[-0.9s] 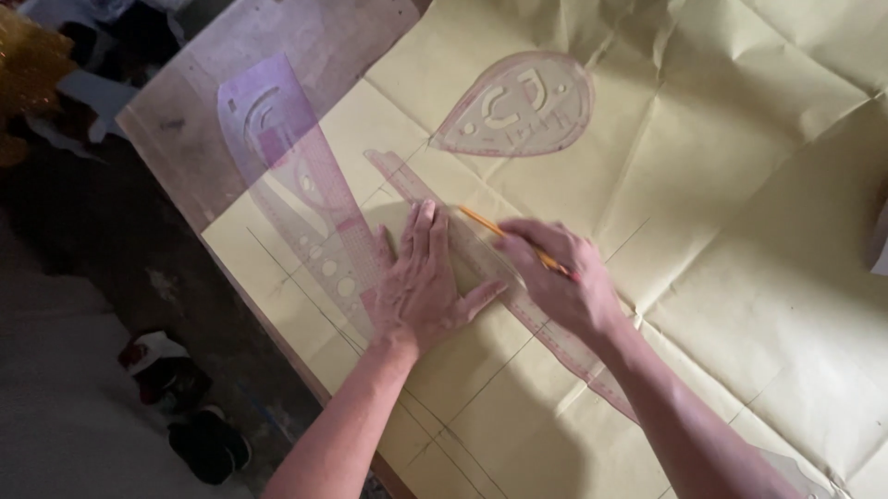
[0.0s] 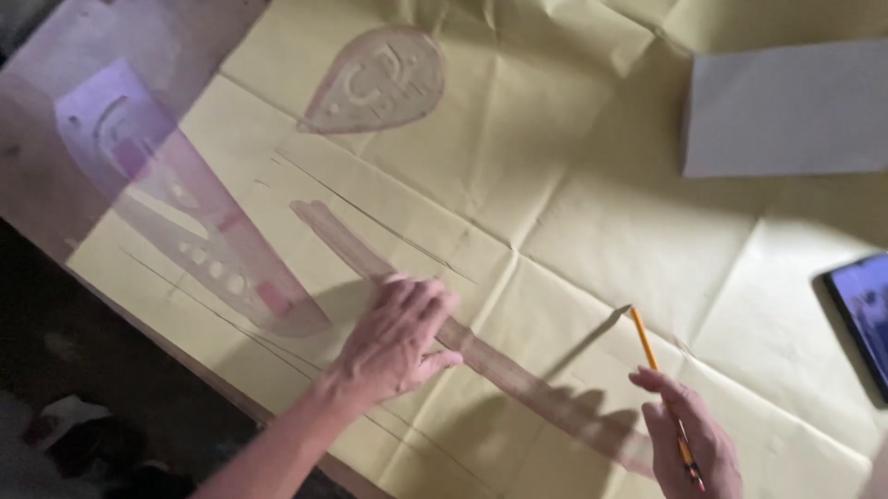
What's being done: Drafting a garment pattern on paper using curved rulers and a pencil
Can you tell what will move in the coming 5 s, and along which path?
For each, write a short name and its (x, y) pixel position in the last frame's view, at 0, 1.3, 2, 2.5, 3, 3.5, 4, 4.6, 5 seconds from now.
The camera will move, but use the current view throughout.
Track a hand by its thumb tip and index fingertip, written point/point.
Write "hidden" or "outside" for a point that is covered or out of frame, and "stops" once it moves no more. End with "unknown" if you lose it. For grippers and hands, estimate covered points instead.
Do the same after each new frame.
orange pencil: (666, 395) (624, 372) (695, 460) outside outside (669, 455) (686, 439) (875, 494) (722, 401)
long narrow curved ruler: (469, 347) (492, 334) (478, 384) stops
wide pink ruler with cutouts: (187, 205) (187, 205) (197, 215) (303, 266) (420, 322) (549, 384) (572, 395) (567, 374) (576, 380)
left hand: (459, 352)/(444, 291) (484, 348)/(451, 284) (258, 211)/(146, 205) unknown
right hand: (655, 403)/(638, 375) (621, 396)/(607, 358) (648, 481)/(671, 447) outside outside (637, 468)/(659, 432) (661, 459)/(670, 423) (873, 485)/(875, 462) (700, 387)/(691, 378)

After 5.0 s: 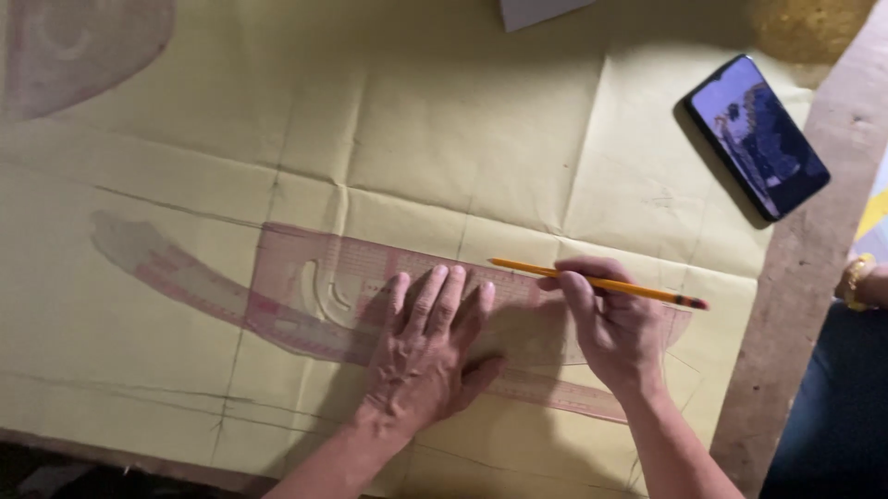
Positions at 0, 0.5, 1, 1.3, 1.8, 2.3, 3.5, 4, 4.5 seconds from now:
orange pencil: (597, 283) (684, 332) (597, 368) (595, 365) (598, 463) (556, 292) (631, 294) stops
long narrow curved ruler: (344, 345) (344, 345) (345, 432) (379, 459) outside (337, 315) stops
wide pink ruler with cutouts: (458, 308) (450, 311) (475, 398) (478, 391) stops
left hand: (506, 359)/(487, 287) (505, 369)/(488, 288) (319, 400)/(286, 342) (279, 443)/(253, 415) (157, 406)/(77, 422) (388, 342)/(357, 257) (386, 368)/(354, 302) stops
right hand: (572, 276)/(564, 268) (589, 300)/(586, 305) (583, 359)/(573, 337) (583, 354)/(572, 330) outside/(531, 423) (534, 314)/(532, 274) (567, 259)/(571, 280) stops

